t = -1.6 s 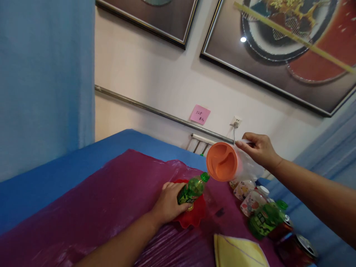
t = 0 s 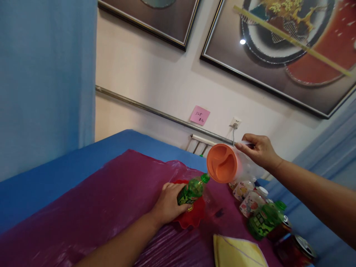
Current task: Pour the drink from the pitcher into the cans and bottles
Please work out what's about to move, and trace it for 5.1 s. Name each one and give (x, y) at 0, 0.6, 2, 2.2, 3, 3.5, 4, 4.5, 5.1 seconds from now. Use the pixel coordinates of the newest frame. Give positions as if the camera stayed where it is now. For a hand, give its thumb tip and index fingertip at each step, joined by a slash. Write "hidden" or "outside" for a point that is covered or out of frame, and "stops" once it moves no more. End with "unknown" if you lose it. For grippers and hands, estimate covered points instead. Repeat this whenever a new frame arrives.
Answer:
right hand: (235, 144)/(249, 151) (234, 145)/(249, 151) (234, 146)/(249, 152) (234, 147)/(249, 152) (235, 146)/(249, 152) (233, 147)/(249, 151) (232, 148)/(247, 152) (230, 150)/(245, 152) (228, 148)/(243, 150)

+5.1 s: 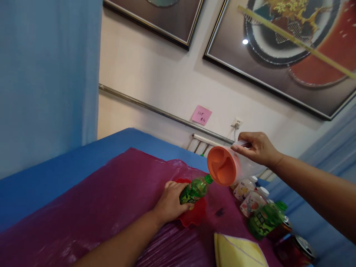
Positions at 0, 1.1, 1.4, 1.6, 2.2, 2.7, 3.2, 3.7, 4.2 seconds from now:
clear plastic pitcher: (239, 164) (240, 164) (243, 168) (241, 175) (229, 181) stops
orange pitcher lid: (222, 166) (223, 166) (225, 166) (228, 159) (235, 167) stops
green plastic bottle: (194, 191) (195, 192) (194, 191) (193, 188) (194, 186) (203, 192) (272, 213) (292, 233) (291, 236)
left hand: (192, 208)/(192, 188) (192, 209)/(193, 190) (192, 207)/(193, 188) (190, 203)/(191, 185) (191, 195)/(187, 180) (198, 201)/(193, 181) (196, 196)/(194, 178) (197, 193)/(194, 182) (194, 194)/(195, 185)
right hand: (231, 147)/(245, 150) (232, 147)/(245, 151) (237, 148)/(248, 154) (247, 148)/(253, 160) (250, 180)/(242, 187) (199, 209)/(211, 181) (254, 219)/(261, 209) (278, 230)/(288, 231) (293, 250)/(304, 247)

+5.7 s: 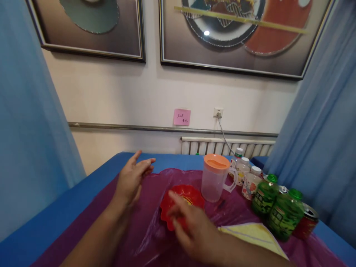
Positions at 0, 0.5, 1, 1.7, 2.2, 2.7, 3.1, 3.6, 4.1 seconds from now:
clear plastic pitcher: (214, 179) (214, 179) (214, 179) (214, 179) (214, 179) (214, 179) (214, 179) (212, 175) (220, 172)
orange pitcher lid: (216, 162) (216, 162) (216, 162) (216, 162) (216, 162) (216, 162) (216, 162) (216, 160) (225, 157)
left hand: (152, 161)/(141, 150) (165, 173)/(119, 152) (163, 166)/(138, 144) (164, 162)/(140, 142) (164, 161)/(146, 144) (150, 170)/(145, 165) (142, 186)/(135, 180) (142, 181)/(136, 175) (138, 176)/(131, 170)
right hand: (176, 227)/(170, 195) (218, 177)/(262, 164) (209, 174)/(223, 150) (208, 167)/(220, 145) (188, 180)/(191, 158) unknown

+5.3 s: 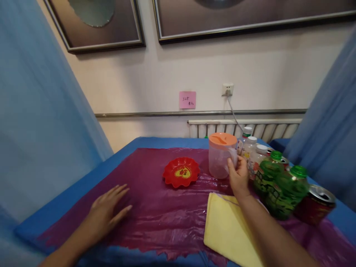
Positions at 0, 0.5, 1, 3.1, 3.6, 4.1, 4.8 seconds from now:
clear plastic pitcher: (221, 156) (220, 154) (221, 160) (212, 162) stops
orange pitcher lid: (222, 139) (221, 138) (224, 139) (144, 185) stops
green plastic bottle: (286, 194) (286, 194) (286, 194) (286, 194) (286, 194) (282, 186) (264, 163)
left hand: (131, 208)/(130, 190) (187, 227)/(199, 206) (202, 176)/(207, 169) (125, 192)/(124, 187) (202, 218)/(212, 211) (215, 217)/(221, 217) (213, 224)/(223, 229)
right hand: (229, 160)/(233, 158) (228, 158)/(228, 163) (236, 156)/(233, 162) (233, 162)/(237, 155) (285, 203)/(302, 193) (271, 196)/(286, 191) (259, 177)/(269, 163)

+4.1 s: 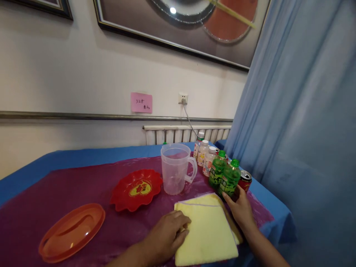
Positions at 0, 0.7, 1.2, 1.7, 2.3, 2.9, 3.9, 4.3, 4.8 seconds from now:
green plastic bottle: (229, 180) (218, 164) (202, 147) (189, 146) (176, 161) (177, 161) (178, 162) (177, 161) (180, 154)
left hand: (185, 234)/(190, 231) (184, 242)/(194, 243) (183, 241)/(190, 242) (184, 240)/(189, 242) (183, 242)/(188, 243) (182, 240)/(189, 238) (182, 241)/(190, 239) (182, 242)/(190, 239) (181, 240)/(189, 237)
right hand: (225, 191)/(232, 183) (216, 178)/(221, 164) (213, 154)/(207, 143) (197, 139)/(189, 137) (175, 157)/(175, 156) (175, 157)/(173, 157) (175, 159)/(174, 157) (176, 159)/(173, 157) (182, 148)/(177, 146)

